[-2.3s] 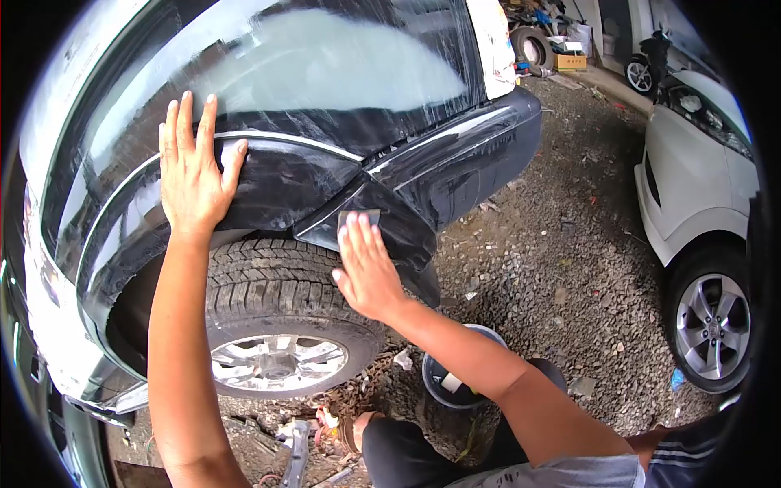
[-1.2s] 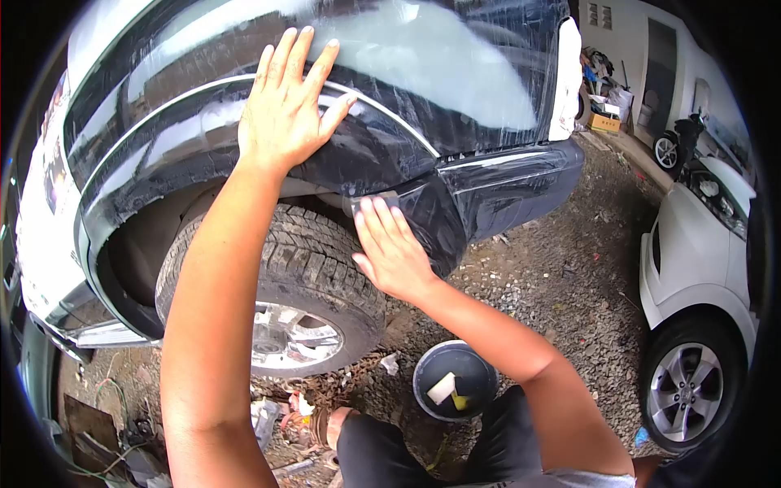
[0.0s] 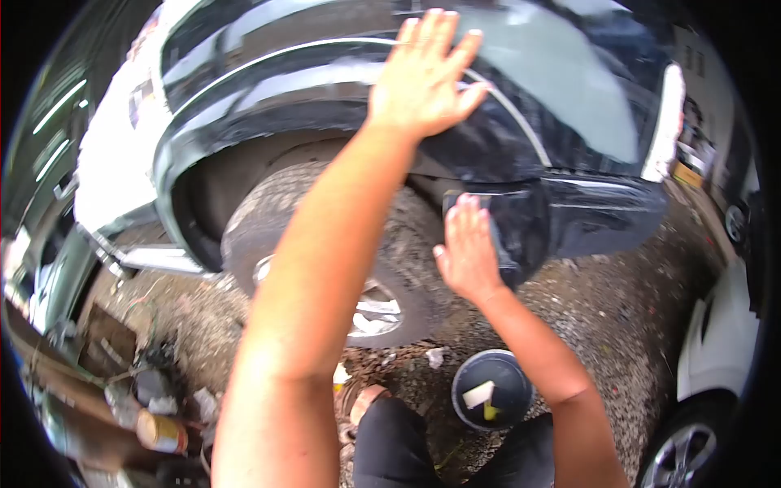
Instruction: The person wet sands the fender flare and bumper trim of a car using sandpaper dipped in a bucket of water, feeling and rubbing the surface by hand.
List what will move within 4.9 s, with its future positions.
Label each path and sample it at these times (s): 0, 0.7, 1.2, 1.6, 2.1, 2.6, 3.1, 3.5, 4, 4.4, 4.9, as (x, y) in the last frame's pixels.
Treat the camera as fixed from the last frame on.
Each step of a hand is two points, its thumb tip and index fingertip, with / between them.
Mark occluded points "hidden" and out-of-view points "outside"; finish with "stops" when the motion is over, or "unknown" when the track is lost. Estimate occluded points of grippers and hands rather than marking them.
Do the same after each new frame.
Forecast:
dark sandpaper piece: (464, 201) (509, 247) (518, 196) hidden hidden hidden (503, 379) (501, 381) (501, 401) (495, 392) (484, 378)
left hand: (489, 85)/(475, 29) (486, 88)/(470, 28) (485, 80)/(467, 26) (487, 80)/(471, 25) (484, 80)/(480, 30) (482, 77)/(481, 28) (484, 77)/(486, 31) (513, 187)/(509, 135) (490, 391)/(498, 386) (484, 385)/(475, 379) (493, 374)/(490, 366)
right hand: (437, 249)/(453, 208) (500, 278)/(500, 250) (526, 216)/(517, 185) (503, 212)/(495, 187) (534, 207)/(530, 184) (514, 217)/(524, 184) (495, 379)/(502, 379) (502, 376)/(502, 379) (504, 395)/(501, 386) (507, 390)/(510, 383) (491, 400)/(502, 390)

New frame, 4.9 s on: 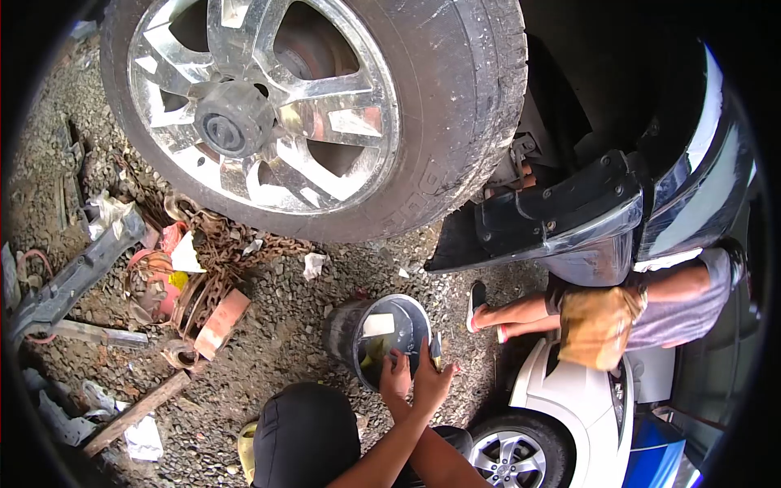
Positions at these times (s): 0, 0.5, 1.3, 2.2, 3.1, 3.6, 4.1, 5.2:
dark sandpaper piece: (436, 350) (447, 339) (612, 238) hidden hidden (432, 347) (376, 338) (628, 274)
left hand: (462, 354)/(440, 334) (463, 356)/(442, 332) (628, 241)/(616, 223) (618, 271)/(618, 219) (358, 350)/(360, 329) (441, 335)/(435, 333) (616, 258)/(624, 255) (602, 253)/(614, 246)
right hand: (401, 363)/(413, 353) (394, 357)/(404, 351) (391, 361)/(395, 352) (391, 362)/(397, 351) (398, 365)/(401, 356) (455, 345)/(429, 332) (386, 345)/(384, 342) (631, 275)/(631, 274)

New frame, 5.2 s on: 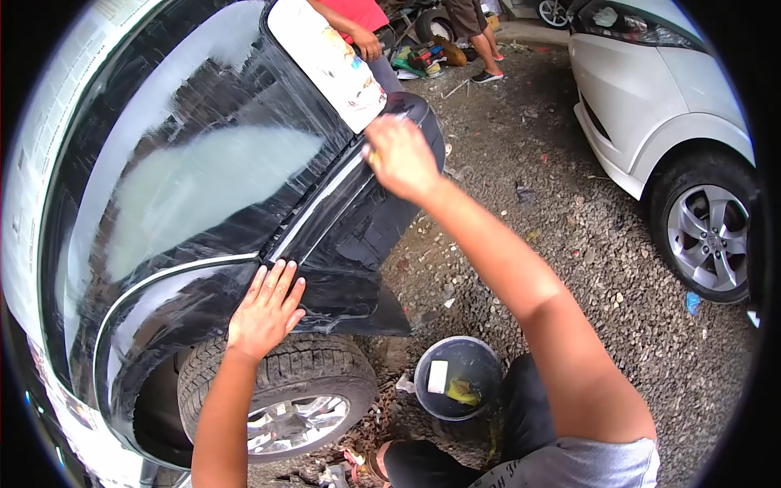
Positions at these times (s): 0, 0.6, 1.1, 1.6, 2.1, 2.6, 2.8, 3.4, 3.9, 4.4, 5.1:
dark sandpaper piece: (370, 149) (284, 256) hidden hidden hidden hidden hidden hidden hidden hidden (370, 258)
right hand: (365, 150)/(374, 130) (298, 276)/(281, 251) (305, 273)/(312, 225) (360, 196)/(396, 172) (405, 217)/(399, 219) (402, 230)/(383, 231) (395, 241)/(378, 241) (399, 226)/(389, 231) (389, 241)/(373, 249) (384, 243)/(365, 246) (362, 245)/(359, 261)

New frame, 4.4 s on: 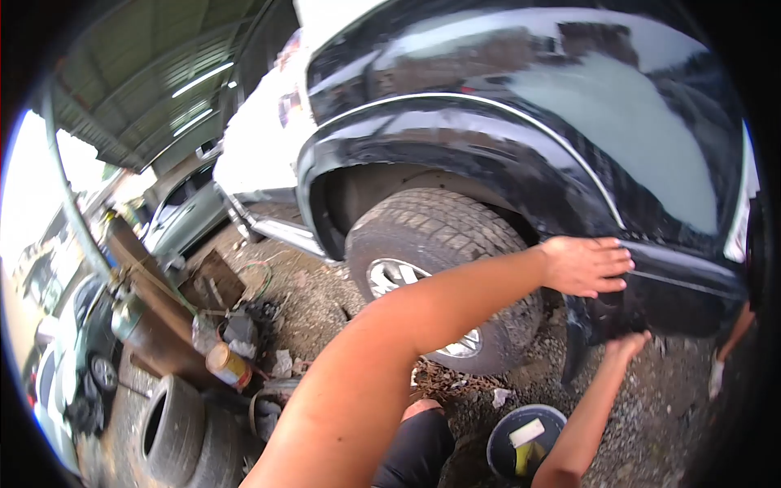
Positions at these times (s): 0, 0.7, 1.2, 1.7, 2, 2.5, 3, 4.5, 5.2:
dark sandpaper piece: hidden (638, 325) (639, 326) (638, 334) hidden hidden hidden (505, 455) (509, 452)
right hand: (645, 326)/(634, 308) (651, 314)/(628, 314) (650, 317)/(628, 320) (646, 330)/(632, 317) (713, 335)/(705, 341) (732, 307)/(738, 318) (746, 303)/(747, 313) (497, 460)/(517, 457) (499, 459)/(513, 456)

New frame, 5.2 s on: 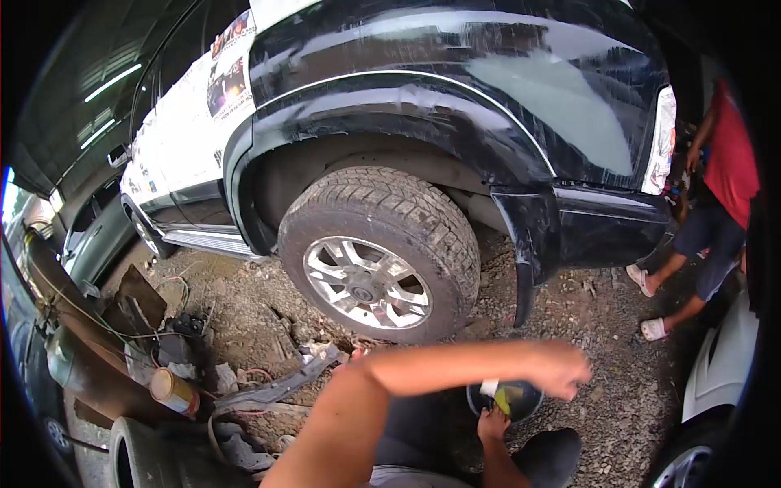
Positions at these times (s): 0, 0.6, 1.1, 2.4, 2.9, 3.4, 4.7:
round dark plastic bucket: (505, 395) (505, 395) (505, 395) (505, 395) (506, 384) (501, 390) (572, 376)
left hand: (565, 397)/(568, 381) outside (475, 482)/(574, 423) (502, 417)/(496, 417) (512, 415)/(506, 415) (508, 401)/(506, 402) (538, 408)/(534, 406)
right hand: (483, 408)/(494, 402) (491, 402)/(500, 398) (490, 402)/(500, 399) (511, 399)/(520, 387) (528, 377)/(537, 379) (537, 379)/(539, 370) (583, 350)/(579, 352)

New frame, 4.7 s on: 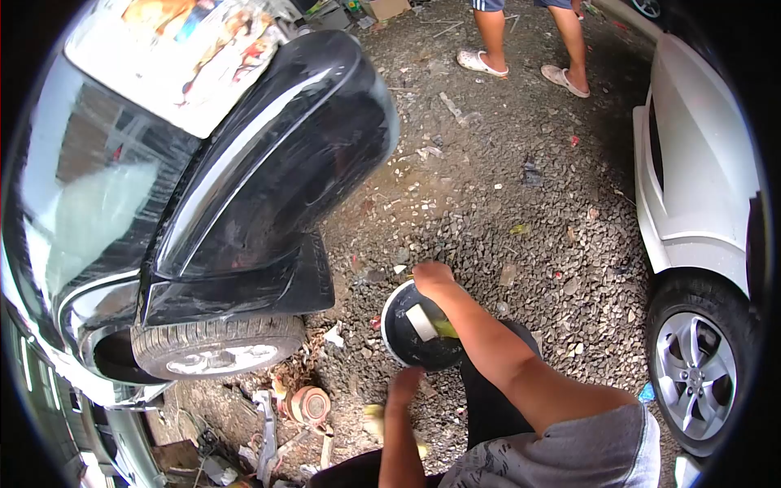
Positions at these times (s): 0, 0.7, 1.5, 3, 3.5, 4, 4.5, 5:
dark sandpaper piece: hidden (467, 262) (282, 76) (302, 37) (297, 41) hidden hidden hidden
left hand: (414, 368)/(411, 364) (243, 209)/(216, 157) (251, 187)/(207, 142) (244, 177)/(209, 142) (249, 176)/(209, 141) (262, 183)/(213, 139) (261, 180)/(217, 138) (217, 190)/(212, 138)
right hand: (422, 282)/(423, 283) (466, 254)/(474, 246) (275, 100)/(272, 77) (294, 43)/(309, 29) (289, 57)/(313, 29) (290, 96)/(315, 46) (351, 88)/(375, 57) (277, 195)/(291, 135)

